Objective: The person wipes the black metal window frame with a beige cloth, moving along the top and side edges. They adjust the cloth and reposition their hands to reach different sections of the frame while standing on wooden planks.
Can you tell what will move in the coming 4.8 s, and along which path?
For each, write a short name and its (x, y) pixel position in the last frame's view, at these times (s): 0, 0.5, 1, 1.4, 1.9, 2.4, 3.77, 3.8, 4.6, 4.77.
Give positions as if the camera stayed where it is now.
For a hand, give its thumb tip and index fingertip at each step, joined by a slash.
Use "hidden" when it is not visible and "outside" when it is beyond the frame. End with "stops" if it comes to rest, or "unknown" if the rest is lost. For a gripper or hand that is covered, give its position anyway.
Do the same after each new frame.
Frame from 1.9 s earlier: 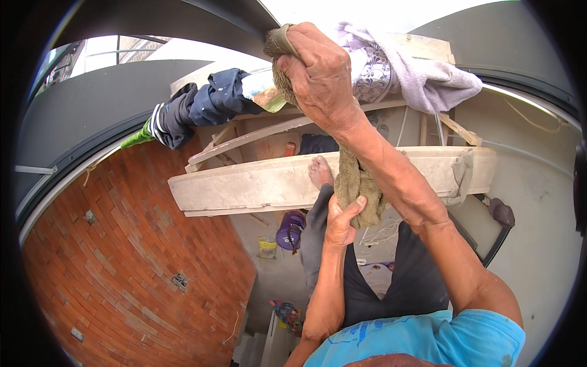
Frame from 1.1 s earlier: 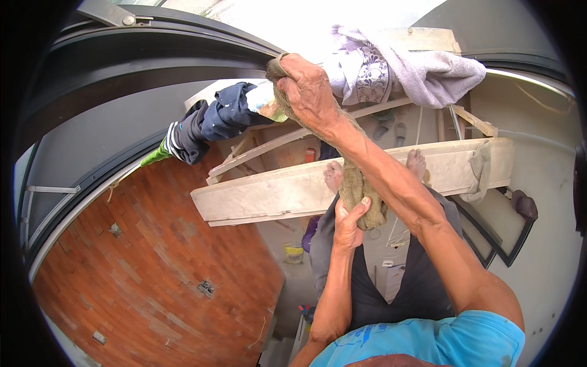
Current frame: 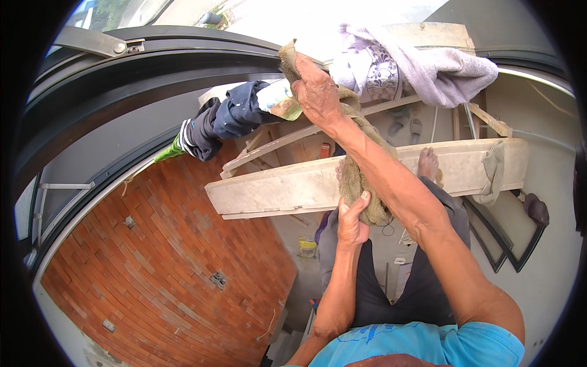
beige cloth: (353, 165) (353, 148) (344, 124) (349, 120) (360, 140) (360, 139) (353, 145) (353, 146) (360, 154) (352, 144)
left hand: (367, 195)/(357, 172) (373, 192)/(366, 172) (366, 194)/(359, 177) (365, 189)/(359, 173) (373, 187)/(368, 172) (371, 185)/(366, 170) (374, 182)/(366, 164) (375, 183)/(366, 164) (388, 190)/(383, 175) (382, 192)/(374, 178)
right hand: (297, 82)/(290, 54) (305, 74)/(305, 63) (259, 96)/(236, 61) (277, 95)/(257, 67) (333, 73)/(336, 52) (324, 67)/(320, 69) (309, 68)/(294, 50) (306, 69)/(291, 50) (339, 110)/(321, 94) (339, 97)/(325, 81)

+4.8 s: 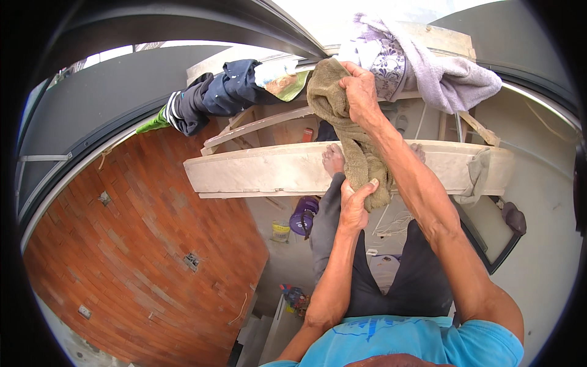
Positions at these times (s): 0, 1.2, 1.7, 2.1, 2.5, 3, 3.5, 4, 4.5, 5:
right hand: (341, 83)/(328, 65) (323, 66)/(320, 46) (323, 67)/(314, 46) (326, 67)/(314, 50) (326, 63)/(312, 48) (327, 62)/(312, 51) (330, 61)/(314, 50) (315, 60)/(311, 50) (307, 55)/(307, 51) (310, 72)/(299, 68)

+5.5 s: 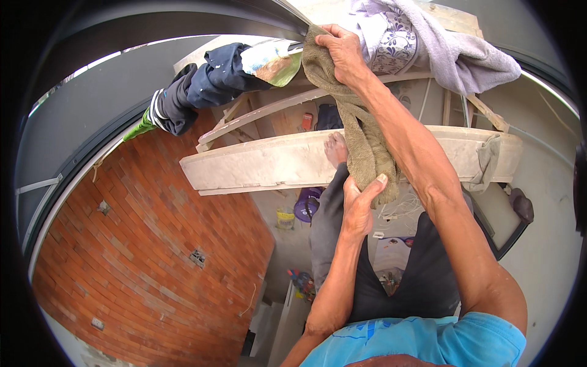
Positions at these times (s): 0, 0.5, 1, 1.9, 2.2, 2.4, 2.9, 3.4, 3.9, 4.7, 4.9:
beige cloth: (356, 119) (345, 118) (347, 119) (347, 119) (358, 147) (355, 140) (434, 183) (470, 209) (487, 262) (519, 258) (522, 252)
left hand: (383, 177)/(379, 162) (378, 176)/(372, 158) (380, 175)/(374, 157) (377, 174)/(373, 157) (381, 175)/(377, 158) (377, 183)/(369, 172) (414, 224)/(412, 203) (416, 289)/(413, 254) (388, 334)/(386, 277) outside/(434, 356) outside/(484, 334)
right hand: (314, 37)/(312, 29) (302, 39)/(302, 32) (305, 38)/(303, 31) (307, 35)/(305, 29) (275, 88)/(267, 80) (291, 198)/(280, 187) (469, 167)/(468, 151) (516, 189)/(519, 175) (542, 220)/(546, 213) (548, 203)/(549, 195) (541, 196)/(539, 182)

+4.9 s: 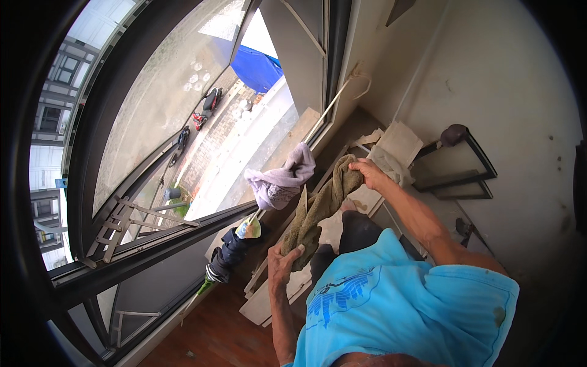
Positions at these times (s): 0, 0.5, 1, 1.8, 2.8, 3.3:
beige cloth: (321, 206) (327, 197) (347, 191) (384, 155) (404, 205) (405, 206)
left hand: (302, 251)/(302, 239) (325, 228)/(324, 214) (347, 214)/(343, 202) (309, 233)/(295, 201) (306, 243)/(299, 237) (299, 242)/(301, 241)
right hand: (349, 164)/(346, 161) (354, 173)/(350, 180) (361, 182)/(347, 192) (393, 178)/(392, 157) (412, 216)/(412, 206) (417, 218)/(416, 206)

